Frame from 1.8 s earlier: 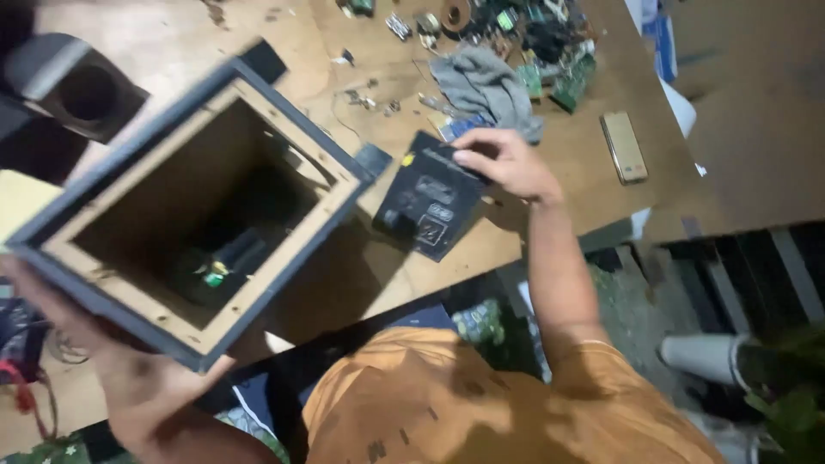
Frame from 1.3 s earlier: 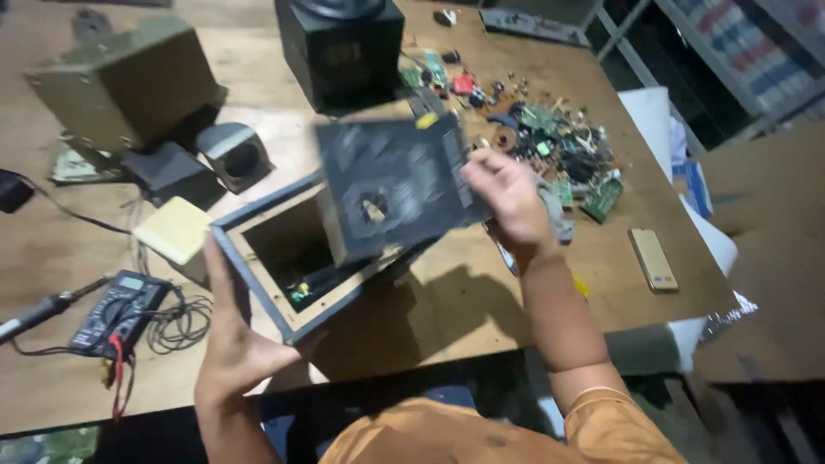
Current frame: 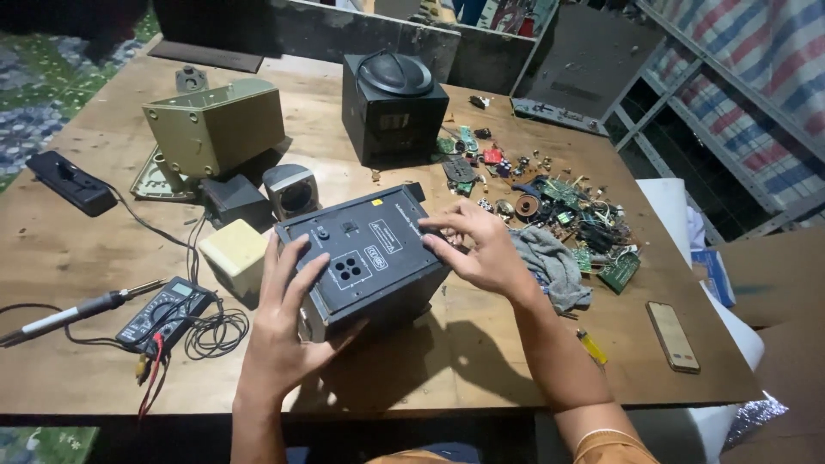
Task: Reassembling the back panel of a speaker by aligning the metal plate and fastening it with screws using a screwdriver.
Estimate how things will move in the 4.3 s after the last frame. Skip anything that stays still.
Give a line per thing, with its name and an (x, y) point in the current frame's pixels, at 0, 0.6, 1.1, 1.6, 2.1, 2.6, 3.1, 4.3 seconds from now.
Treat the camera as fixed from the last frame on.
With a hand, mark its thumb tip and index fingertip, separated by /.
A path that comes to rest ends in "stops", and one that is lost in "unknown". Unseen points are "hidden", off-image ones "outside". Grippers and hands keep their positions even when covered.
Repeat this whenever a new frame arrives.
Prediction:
black wooden speaker cabinet: (366, 277) (365, 271) (364, 271) (358, 298) (361, 309) (357, 306) (340, 311) (317, 316)
black metal back panel: (363, 254) (363, 251) (360, 245) (358, 263) (359, 276) (353, 277) (334, 281) (313, 296)
left hand: (356, 327)/(327, 257) (363, 313)/(331, 276) (348, 308)/(314, 275) (280, 275)/(273, 246) (270, 221)/(297, 222) (318, 267)/(272, 218) (301, 255)/(291, 215) (272, 263)/(248, 229)
right hand: (426, 242)/(419, 226) (425, 282)/(427, 252) (416, 287)/(432, 269) (453, 285)/(463, 238) (405, 339)/(426, 300) (385, 352)/(417, 274) (435, 335)/(446, 269) (454, 242)/(455, 236)

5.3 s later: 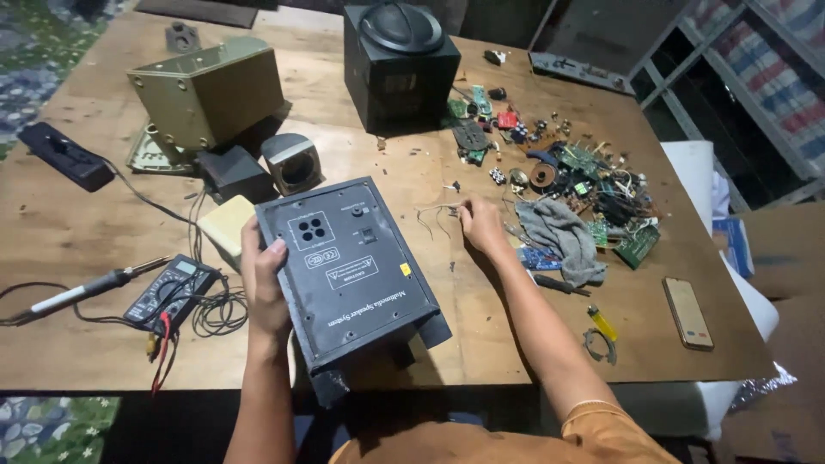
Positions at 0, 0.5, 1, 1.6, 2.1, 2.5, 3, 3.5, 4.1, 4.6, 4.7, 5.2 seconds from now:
black wooden speaker cabinet: (351, 290) (352, 299) (349, 307) (351, 307) (352, 306) (352, 304) (351, 304) (344, 297) (345, 289) (348, 280) stops
small rusty screw: (458, 209) (385, 261) (334, 347) (348, 341) (346, 347) (347, 345) (342, 346) (343, 361) (356, 351) (360, 341) (366, 339) (367, 341)
right hand: (459, 207)/(461, 206) (400, 257)/(382, 252) (348, 341)/(326, 348) (365, 336)/(347, 345) (361, 337)/(346, 346) (362, 336)/(349, 345) (354, 348)/(349, 344) (353, 360)/(346, 348) (361, 357)/(370, 336) (378, 351)/(363, 337) (374, 345)/(367, 337) (379, 348)/(370, 330)

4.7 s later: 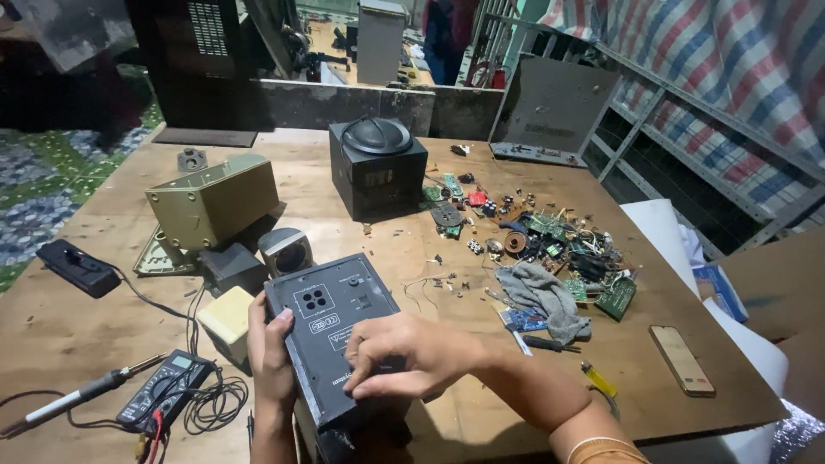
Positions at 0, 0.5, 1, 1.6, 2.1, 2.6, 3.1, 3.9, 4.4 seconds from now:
black wooden speaker cabinet: (338, 351) (338, 348) (338, 346) (341, 362) (334, 360) (270, 372) (340, 364) (350, 376) (352, 377)
black metal back panel: (334, 329) (333, 329) (333, 327) (336, 337) (333, 337) (266, 351) (332, 331) (340, 337) (341, 334)
clear-handled screwdriver: hidden hidden hidden hidden (511, 299) (519, 307) (507, 293) (410, 348) (379, 385)
small rusty screw: (349, 393) (350, 394) (351, 389) (346, 399) (340, 402) (264, 428) (333, 392) (345, 392) (352, 388)
left hand: (281, 313)/(281, 289) (282, 312)/(282, 288) (282, 311)/(281, 287) (283, 315)/(281, 288) (281, 317)/(289, 297) (223, 339)/(224, 349) (268, 317)/(272, 312) (278, 328)/(276, 300) (281, 324)/(277, 297)
right hand: (356, 399)/(350, 392) (361, 400)/(352, 384) (355, 396)/(355, 386) (402, 327)/(393, 303) (511, 307)/(514, 303) (523, 314)/(528, 310) (497, 295)/(500, 286) (419, 333)/(429, 272) (381, 378)/(373, 332)

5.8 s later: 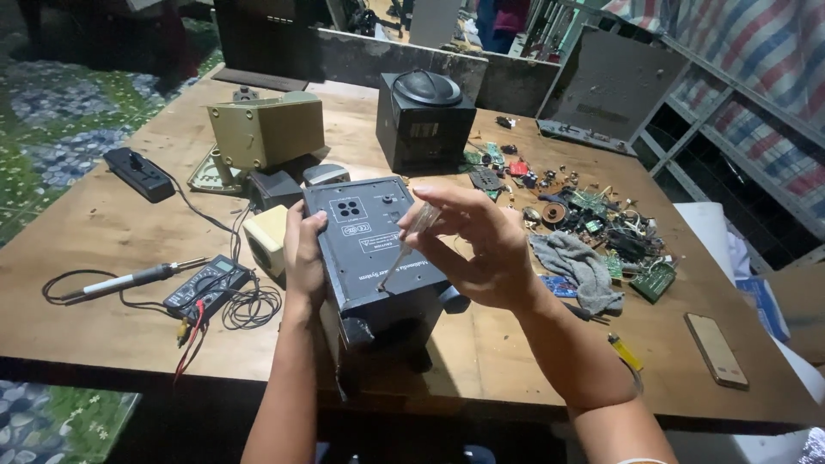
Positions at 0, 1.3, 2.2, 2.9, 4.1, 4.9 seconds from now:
clear-handled screwdriver: (410, 240) (392, 242) (390, 242) (388, 236) (387, 237) (390, 230)
right hand: (418, 241)/(416, 185) (391, 228)/(366, 199) (365, 252)/(370, 203) (389, 229)/(361, 187) (381, 240)/(359, 191) (384, 242)/(369, 176)

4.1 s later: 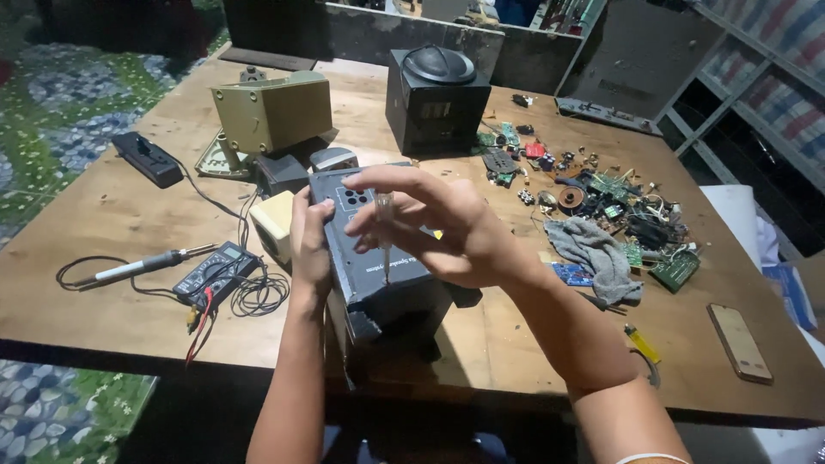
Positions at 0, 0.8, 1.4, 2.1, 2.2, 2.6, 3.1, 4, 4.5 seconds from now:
black wooden speaker cabinet: (384, 277) (388, 277) (391, 278) (389, 267) (388, 267) (388, 264) (386, 260) (364, 256) (369, 256)
clear-handled screwdriver: (385, 232) (485, 200) (532, 203) (619, 154) (589, 153) (530, 241) (540, 246) hidden hidden
small rusty screw: (387, 284) (383, 283) (386, 281) (381, 281) (382, 280) (383, 279) (381, 285) (351, 292) (357, 288)
left hand: (322, 202)/(327, 187) (327, 198)/(328, 187) (326, 201)/(329, 189) (332, 201)/(329, 184) (329, 201)/(326, 184) (336, 198)/(333, 179) (335, 192)/(339, 178) (320, 197)/(325, 189) (324, 178)/(331, 167)
right hand: (380, 234)/(353, 183) (383, 236)/(364, 166) (391, 235)/(378, 166) (476, 162)/(503, 89) (521, 147)/(555, 87) (511, 251)/(507, 237) (517, 260)/(518, 244) (510, 231)/(511, 220) (515, 231)/(509, 221)

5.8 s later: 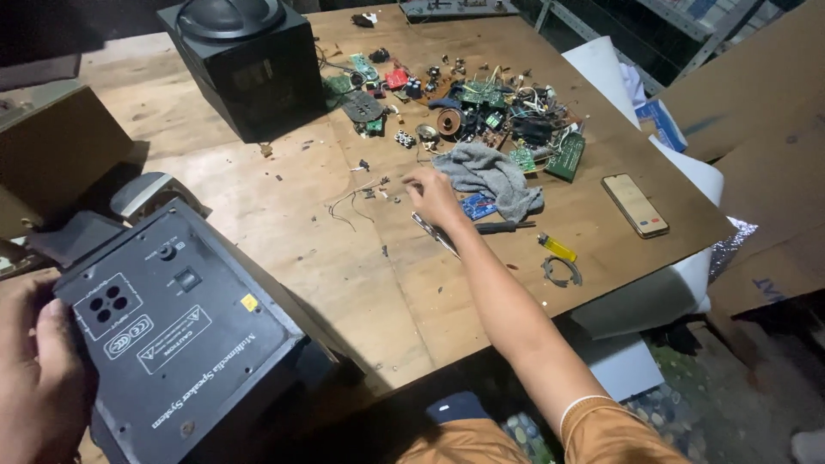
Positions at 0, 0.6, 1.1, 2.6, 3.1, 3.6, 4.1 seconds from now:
black wooden speaker cabinet: (187, 351) (199, 348) (221, 352) (233, 353) stops
black metal back panel: (171, 335) (183, 330) (198, 329) (200, 319) stops
small rusty screw: (187, 428) (197, 422) (214, 412) (235, 383) (232, 381) (230, 382) (235, 376)
small dark screw: hidden (370, 190) (368, 187) (252, 386) (251, 378) (243, 387) (236, 390)
left hand: (59, 305)/(74, 276) (59, 301)/(82, 278) (62, 306)/(69, 282) (50, 312)/(63, 281) (51, 307)/(58, 278) (43, 309)/(57, 279) (42, 308)/(51, 276)
right hand: (410, 186)/(402, 181) (373, 190)/(368, 186) (366, 185)/(364, 184) (262, 379)/(249, 387) (265, 363)/(249, 376) (247, 381)/(246, 380) (239, 393)/(240, 383)

